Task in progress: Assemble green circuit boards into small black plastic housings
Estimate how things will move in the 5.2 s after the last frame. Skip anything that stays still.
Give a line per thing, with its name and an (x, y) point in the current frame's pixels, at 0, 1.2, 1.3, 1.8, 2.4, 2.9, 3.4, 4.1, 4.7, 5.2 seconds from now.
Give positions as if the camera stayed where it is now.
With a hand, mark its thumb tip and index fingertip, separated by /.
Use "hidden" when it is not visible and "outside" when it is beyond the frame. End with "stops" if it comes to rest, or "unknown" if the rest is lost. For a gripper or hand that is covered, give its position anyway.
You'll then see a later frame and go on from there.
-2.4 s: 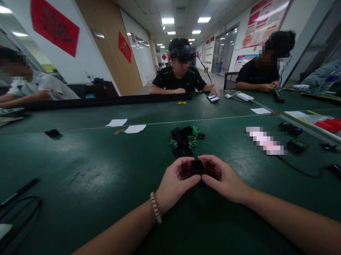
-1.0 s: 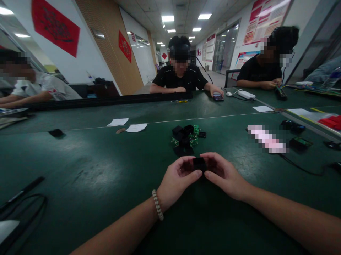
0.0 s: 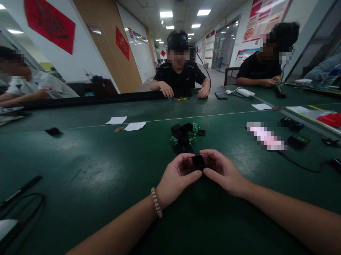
left hand: (202, 174)/(197, 158) (192, 161)/(191, 156) (193, 162)/(191, 155) (190, 158)/(190, 154) (194, 162)/(192, 152) (195, 165)/(192, 157) (195, 165)/(192, 160) (196, 165)/(190, 157) stops
right hand: (204, 171)/(200, 154) (204, 162)/(204, 152) (204, 160)/(204, 152) (205, 163)/(203, 153) (205, 159)/(204, 154) (205, 156)/(204, 156) (205, 157)/(204, 159) stops

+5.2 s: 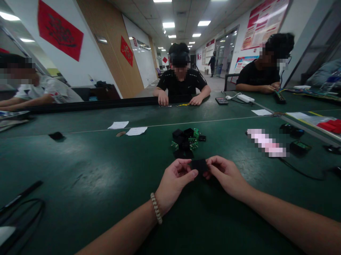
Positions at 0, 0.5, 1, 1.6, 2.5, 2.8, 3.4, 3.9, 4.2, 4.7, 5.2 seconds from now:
left hand: (197, 172)/(192, 162) (198, 174)/(193, 164) (198, 174)/(191, 163) (196, 170)/(190, 165) (195, 169)/(193, 164) (194, 167)/(192, 163) (195, 168)/(192, 164) (194, 167)/(192, 164) stops

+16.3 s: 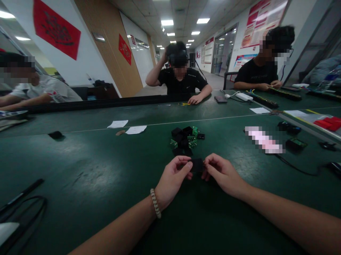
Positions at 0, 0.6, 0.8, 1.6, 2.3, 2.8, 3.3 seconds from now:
left hand: (192, 163)/(191, 161) (192, 164)/(191, 161) (192, 164)/(192, 160) (192, 164)/(191, 161) (194, 168)/(192, 158) (197, 171)/(192, 158) (197, 174)/(192, 161)
right hand: (204, 165)/(205, 167) (204, 166)/(205, 168) (204, 166)/(205, 169) (203, 170)/(205, 168) (203, 163)/(204, 162) (202, 168)/(199, 156) (202, 171)/(199, 157)

